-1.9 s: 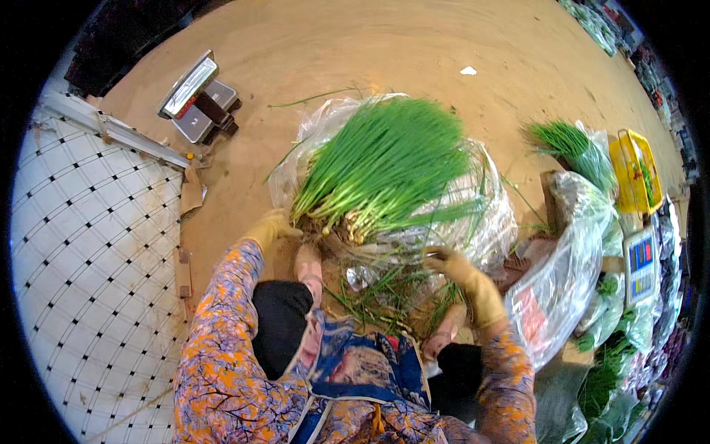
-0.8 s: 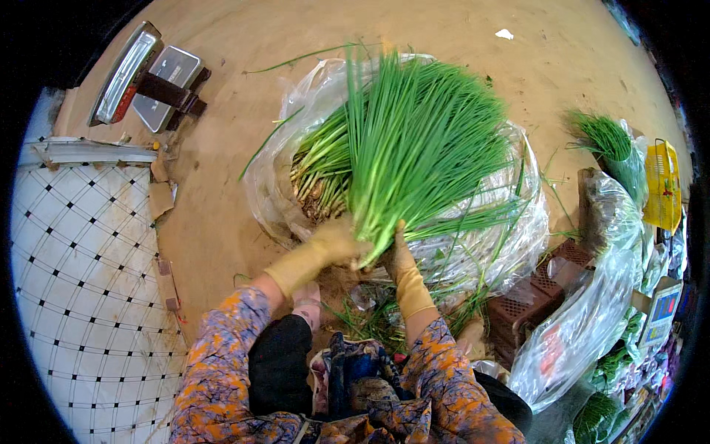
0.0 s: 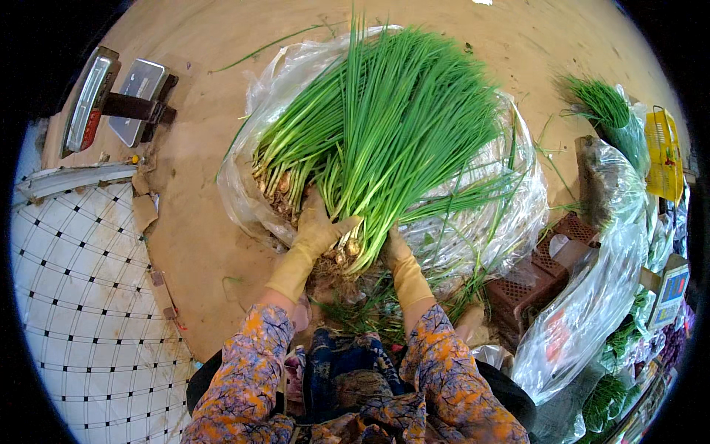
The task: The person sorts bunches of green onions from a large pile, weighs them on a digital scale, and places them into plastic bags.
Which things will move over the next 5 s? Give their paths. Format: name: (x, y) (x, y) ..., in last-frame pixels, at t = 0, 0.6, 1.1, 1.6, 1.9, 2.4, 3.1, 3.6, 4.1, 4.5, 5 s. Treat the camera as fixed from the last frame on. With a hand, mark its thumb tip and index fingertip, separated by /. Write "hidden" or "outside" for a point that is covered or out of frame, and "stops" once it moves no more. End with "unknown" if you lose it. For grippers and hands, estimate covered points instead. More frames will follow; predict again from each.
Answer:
bunch of green onions: (394, 155) (408, 170) (412, 163) (407, 169) (399, 172) (418, 168) (448, 209) (428, 194) (424, 193) (497, 204) (584, 264)
left hand: (358, 222)/(318, 182) (392, 250)/(371, 232) (384, 230)/(377, 222) (369, 246)/(370, 247) (249, 208)/(273, 195) (392, 212)/(370, 205) (428, 268)/(404, 252) (390, 245)/(361, 221) (397, 232)/(384, 226) (451, 245)/(447, 243) (569, 343)/(559, 335)
right hand: (395, 217)/(373, 217) (417, 238)/(404, 239) (411, 238)/(398, 234) (410, 239)/(401, 236) (407, 236)/(405, 236) (419, 235)/(403, 229) (429, 291)/(418, 286) (406, 250)/(395, 247) (420, 250)/(408, 246) (493, 225)/(466, 229) (593, 327)/(593, 302)

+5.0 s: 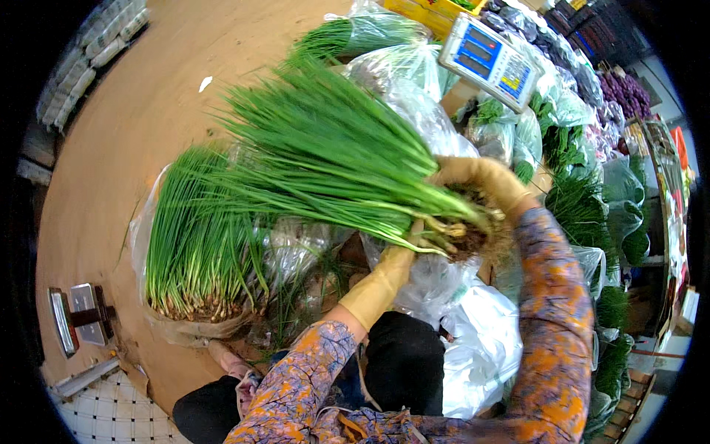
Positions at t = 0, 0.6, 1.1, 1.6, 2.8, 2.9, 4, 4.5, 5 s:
bunch of green onions: (349, 166) (368, 182) (359, 178) (363, 175) (350, 177) (353, 176) (359, 166) (334, 174) (334, 174)
clear plastic bag: (427, 211) (453, 220) (451, 222) (489, 195) (460, 189) (461, 191) (352, 240) stops
large soil-stained plastic sheet: (150, 277) (150, 277) (150, 277) (150, 277) (150, 277) (150, 277) (150, 277) (162, 300) (162, 287)
left hand: (423, 224)/(422, 226) (387, 215)/(399, 253) (384, 208)/(399, 230) (395, 206)/(401, 215) (408, 274)/(412, 262) (405, 274)/(408, 268) (331, 292)/(333, 262) (149, 298)/(148, 303) (166, 299)/(170, 299)
right hand: (421, 188)/(416, 171) (482, 174)/(483, 171) (461, 211)/(460, 214) (537, 201)/(537, 202) (439, 204)/(430, 176) (440, 199)/(431, 170) (442, 222)/(434, 188) (246, 300)/(234, 281) (221, 271)/(233, 266)

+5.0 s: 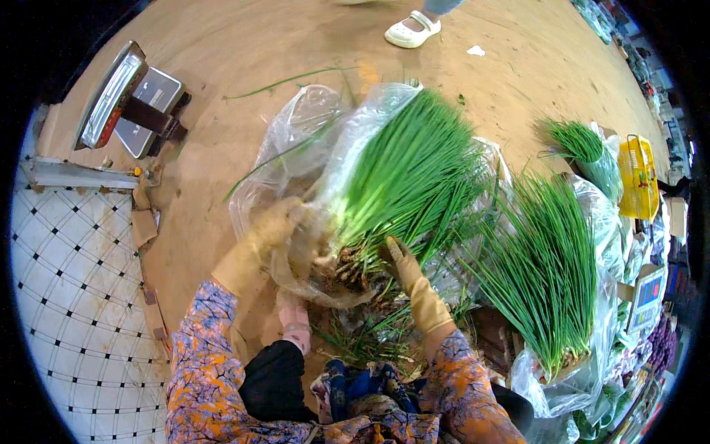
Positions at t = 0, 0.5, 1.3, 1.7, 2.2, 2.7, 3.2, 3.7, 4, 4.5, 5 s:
bunch of green onions: hidden hidden (440, 225) (449, 228) (447, 231) (447, 224) (441, 226) (451, 232) (457, 227) (449, 231) (448, 232)
large soil-stained plastic sheet: (311, 194) (305, 197) (328, 202) stops
large pile of green onions: (399, 183) (406, 218) (374, 203) stops
left hand: (305, 213)/(306, 214) (223, 205)/(225, 201) (416, 291)/(389, 262) (411, 302)/(391, 267) (416, 308)/(404, 277) (426, 321)/(424, 292) (426, 325)/(424, 295) (430, 317)/(433, 293) (437, 325)/(434, 302) (439, 324)/(436, 301) (438, 318)/(432, 291)
right hand: (390, 241)/(388, 238) (427, 271)/(409, 267) (433, 279)/(412, 283) (432, 268)/(449, 247) (416, 344)/(420, 337) (442, 277)/(446, 274) (425, 311)/(429, 299) (438, 363)/(433, 358) (414, 272)/(418, 257) (404, 266)/(406, 260) (439, 381)/(437, 373)

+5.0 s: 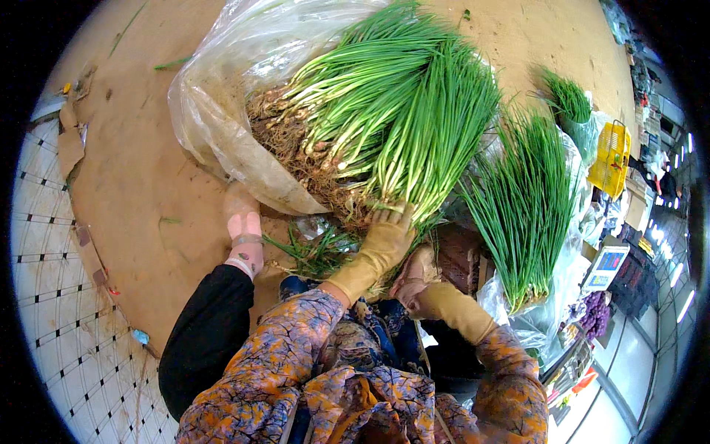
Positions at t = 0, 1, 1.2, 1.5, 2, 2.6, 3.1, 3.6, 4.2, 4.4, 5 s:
bunch of green onions: (435, 139) (426, 147) (435, 143) (423, 136) (429, 147) (396, 121) (387, 114) (431, 137) (590, 264) (584, 277) (552, 260)
left hand: (413, 232)/(408, 200) (372, 180)/(358, 171) (386, 197)/(368, 165) (375, 191)/(353, 167) (374, 178)/(365, 166) (351, 172)/(332, 157) (338, 155)/(326, 157) (377, 173)/(376, 186) (592, 317)/(582, 287) (546, 324)/(538, 311) (514, 283)/(503, 281)
right hand: (412, 302)/(408, 292) (401, 264)/(403, 255) (388, 198)/(388, 180) (399, 208)/(424, 205) (428, 202)/(423, 200) (410, 207)/(420, 198) (400, 191)/(389, 198) (405, 217)/(408, 207) (586, 357)/(599, 313) (555, 327)/(573, 301) (514, 301)/(546, 290)

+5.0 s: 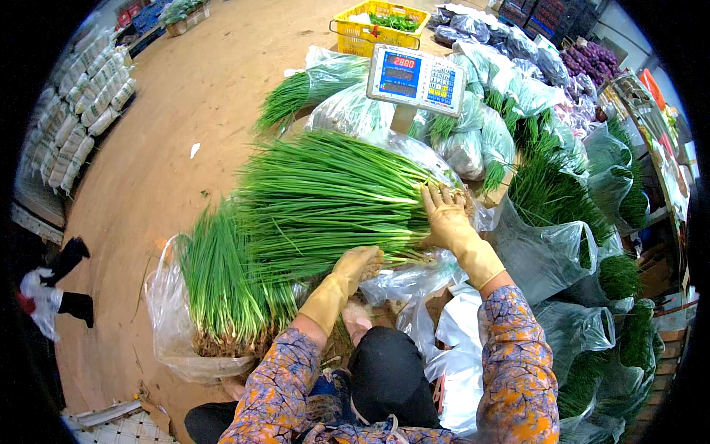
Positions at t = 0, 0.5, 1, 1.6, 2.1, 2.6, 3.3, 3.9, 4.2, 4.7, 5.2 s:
bunch of green onions: (327, 239) (327, 239) (327, 239) (327, 239) (327, 239) (327, 239) (327, 239) (327, 239) (327, 239) (327, 239) (361, 181)
small bunch of green onions: hidden hidden hidden (280, 278) (272, 288) (230, 326) (360, 181) hidden hidden hidden hidden
clear plastic bag: (422, 261) (422, 261) (422, 261) (422, 261) (422, 261) (422, 261) (422, 261) (422, 261) (435, 250) (452, 243) (471, 181)
left hand: (376, 247)/(380, 254) (316, 272)/(320, 267) (192, 348)/(199, 340) (180, 365)/(182, 355) (195, 361)/(196, 349) (224, 339)/(246, 329) (223, 291)/(207, 278) (298, 289)/(267, 258) (390, 220)/(377, 191) (429, 181)/(421, 171) (447, 223)/(450, 203)
right hand: (426, 240)/(427, 187) (463, 236)/(475, 199) (329, 290)/(324, 276) (289, 322)/(306, 312) (287, 315)/(283, 319) (252, 374)/(257, 359) (420, 215)/(423, 182) (481, 234)/(490, 223) (471, 225)/(481, 221) (482, 203)/(484, 204) (517, 139)/(513, 139)

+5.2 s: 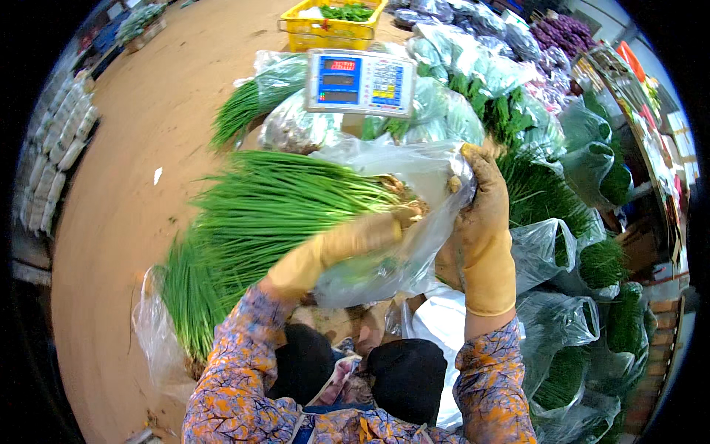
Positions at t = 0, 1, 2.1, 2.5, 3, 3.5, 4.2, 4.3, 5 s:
bunch of green onions: (305, 211) (260, 286) (315, 261) (304, 258) (298, 293) (308, 302) (301, 295) (304, 295) (305, 328)
clear plastic bag: (410, 216) (332, 306) (367, 248) (345, 240) (347, 255) (362, 275) (341, 260) (345, 255) (364, 310)
left hand: (398, 248)/(404, 220) (352, 425)/(370, 423) (271, 209)/(290, 191) (249, 186)/(253, 183) (238, 215)/(242, 223) (248, 269)/(257, 261) (222, 213)/(233, 212) (220, 205)/(232, 204) (141, 243)/(163, 234)
right hand: (470, 152)/(466, 151) (379, 378)/(370, 357) (408, 401)/(385, 397) (411, 384)/(384, 379) (507, 326)/(480, 328) (520, 320)/(502, 312) (518, 296)/(484, 290) (524, 291)/(489, 289) (568, 168)/(557, 171)

